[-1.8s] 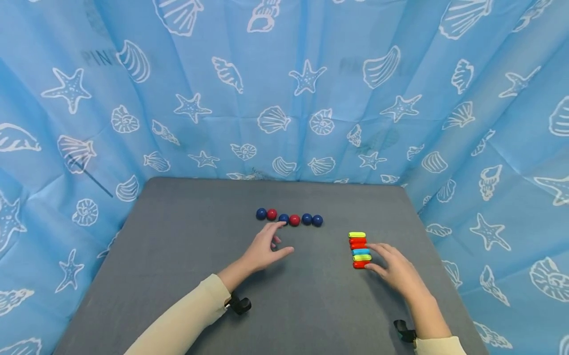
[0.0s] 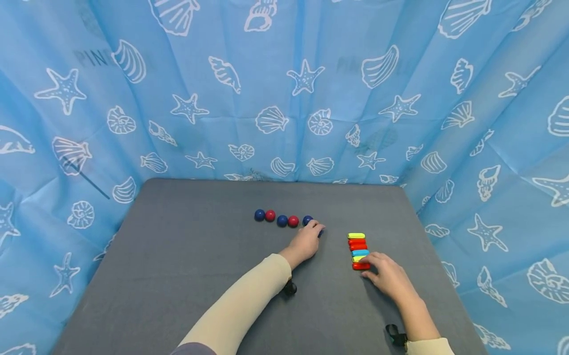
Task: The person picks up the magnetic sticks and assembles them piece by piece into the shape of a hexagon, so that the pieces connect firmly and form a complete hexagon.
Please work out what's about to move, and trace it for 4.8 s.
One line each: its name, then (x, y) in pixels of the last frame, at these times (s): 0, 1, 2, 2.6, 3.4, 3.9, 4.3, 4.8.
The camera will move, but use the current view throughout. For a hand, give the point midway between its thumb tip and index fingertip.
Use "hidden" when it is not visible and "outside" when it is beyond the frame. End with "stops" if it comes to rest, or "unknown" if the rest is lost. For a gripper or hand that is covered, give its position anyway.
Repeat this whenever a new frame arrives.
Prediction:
dark blue magnetic ball: (319, 231) (285, 250) (263, 259) stops
red magnetic stick: (361, 266) (363, 268) (351, 261) (318, 252) (286, 254) (279, 256) stops
left hand: (327, 233) (296, 250) (273, 258) (274, 257) (274, 258) (274, 259) (274, 260) (283, 260)
right hand: (367, 270) (368, 271) (355, 263) (322, 254) (291, 255) (283, 257) stops

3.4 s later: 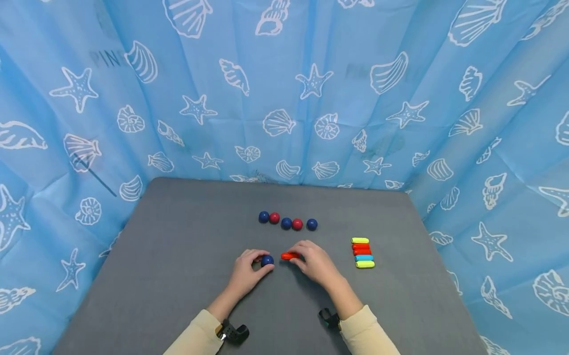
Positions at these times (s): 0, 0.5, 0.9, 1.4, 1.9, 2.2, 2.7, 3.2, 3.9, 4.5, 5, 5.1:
dark blue magnetic ball: (268, 261) (268, 261) (268, 262) (270, 264) (268, 264) (268, 264) (267, 264) (268, 264) (268, 264) (269, 266) (269, 283) (268, 283)
red magnetic stick: (290, 256) (283, 259) (282, 260) (282, 260) (282, 259) (280, 258) (279, 257) (279, 257) (279, 258) (281, 260) (279, 269) (278, 270)
dark blue magnetic ball: (312, 225) (312, 225) (312, 225) (312, 225) (312, 225) (312, 225) (312, 224) (313, 228) (297, 245) (290, 251) (289, 254) (288, 255)
left hand: (278, 260) (278, 261) (278, 262) (287, 263) (287, 261) (286, 260) (285, 258) (285, 259) (285, 259) (287, 262) (291, 255) (291, 254)
right hand: (295, 257) (288, 259) (287, 260) (289, 259) (299, 248) (308, 233) (315, 224) (317, 226) (302, 245) (295, 250) (296, 254) (300, 253)

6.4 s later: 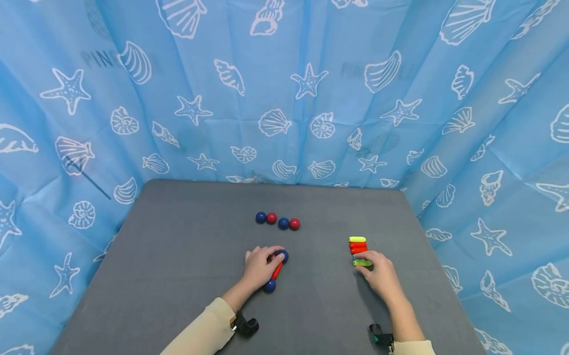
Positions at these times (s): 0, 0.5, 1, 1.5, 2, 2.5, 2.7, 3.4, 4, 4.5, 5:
dark blue magnetic ball: (269, 286) (269, 286) (270, 287) (269, 287) (269, 288) (276, 290) (278, 290) (277, 299) stops
red magnetic stick: (276, 271) (276, 271) (277, 272) (276, 272) (276, 273) (279, 274) (279, 274) (277, 283) stops
dark blue magnetic ball: (283, 256) (283, 256) (283, 256) (282, 257) (282, 257) (282, 257) (281, 258) (273, 261) stops
yellow magnetic stick: (362, 262) (362, 263) (362, 270) (343, 255) (317, 251) (299, 253) (296, 254) (287, 258) stops
right hand: (361, 263) (370, 267) (368, 273) (348, 257) (321, 253) (304, 255) (301, 256) (294, 257) (302, 241) (301, 222) (302, 224)

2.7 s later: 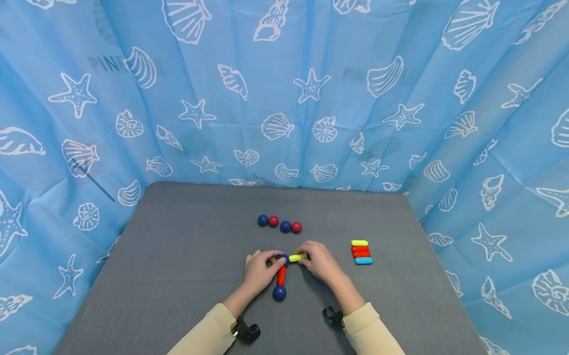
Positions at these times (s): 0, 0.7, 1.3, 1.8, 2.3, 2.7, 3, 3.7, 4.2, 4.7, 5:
dark blue magnetic ball: (279, 293) (279, 302) (278, 300) (279, 301) (279, 301) (279, 301) (278, 301) (279, 300) (288, 306) stops
red magnetic stick: (281, 277) (278, 286) (277, 285) (276, 286) (276, 286) (276, 286) (276, 286) (276, 286) (279, 290) stops
dark blue magnetic ball: (283, 260) (275, 264) (272, 263) (273, 264) (273, 264) (273, 264) (272, 264) (273, 264) (273, 269) (273, 275) (273, 279)
yellow magnetic stick: (298, 257) (289, 260) (285, 258) (285, 259) (285, 258) (285, 258) (285, 258) (285, 258) (283, 261) (283, 262) (280, 269)
red magnetic ball: (296, 227) (296, 227) (296, 227) (296, 227) (299, 227) (300, 237) (302, 244) (297, 252) (291, 252) stops
right hand: (302, 259) (296, 260) (304, 244) (303, 225) (303, 227) (305, 237) (306, 245) (302, 252) (298, 253) (302, 251) (312, 251)

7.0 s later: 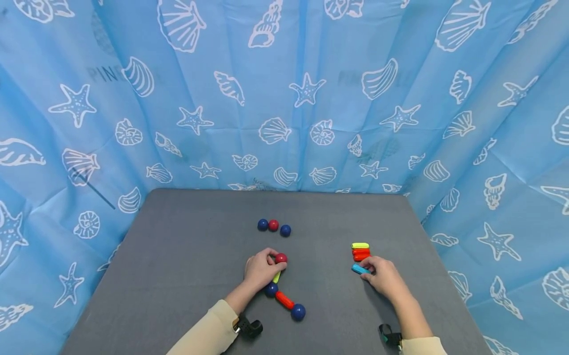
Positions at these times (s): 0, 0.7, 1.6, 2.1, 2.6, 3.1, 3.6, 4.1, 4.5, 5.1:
dark blue magnetic ball: (271, 290) (271, 292) (272, 296) (272, 299) (271, 300) (271, 301) (271, 301) (271, 301) (271, 301) (272, 307)
yellow magnetic stick: (276, 276) (276, 278) (276, 282) (276, 284) (272, 284) (272, 284) stops
light blue magnetic stick: (360, 269) (327, 260) (295, 259) (291, 259) (284, 256) stops
dark blue magnetic ball: (285, 231) (285, 231) (285, 231) (285, 231) (285, 231) (285, 231) (286, 232) (292, 241) (294, 248) (290, 251)
right hand: (366, 273) (332, 263) (299, 258) (297, 258) (298, 248) (297, 231) (291, 230) (298, 239) (299, 248) (300, 251)

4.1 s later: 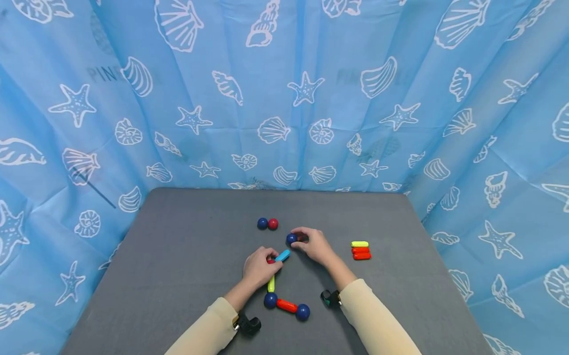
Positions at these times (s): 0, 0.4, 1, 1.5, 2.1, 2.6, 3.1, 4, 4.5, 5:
dark blue magnetic ball: (270, 300) (270, 300) (271, 305) (270, 307) (270, 309) (270, 308) (270, 313) (271, 315) stops
yellow magnetic stick: (271, 283) (271, 283) (270, 287) (267, 289) (266, 290) (266, 291) (265, 294) (265, 297) (264, 298) (263, 301)
red magnetic ball: (271, 261) (271, 261) hidden hidden (265, 276) (266, 277) (263, 279) (260, 282) (259, 283) (257, 286)
dark blue magnetic ball: (292, 240) (293, 247) (290, 250) (283, 250) (280, 250) (280, 251) (278, 253) (275, 254) (273, 254) (269, 254)
red magnetic stick: (362, 255) (362, 255) (362, 255) (362, 255) (362, 255) (362, 256) (358, 261) (300, 253) (288, 252) (283, 254)
right hand: (297, 238) (298, 247) (299, 250) (313, 249) (351, 251) (369, 257) (364, 264) (304, 254) (293, 254) (288, 254)

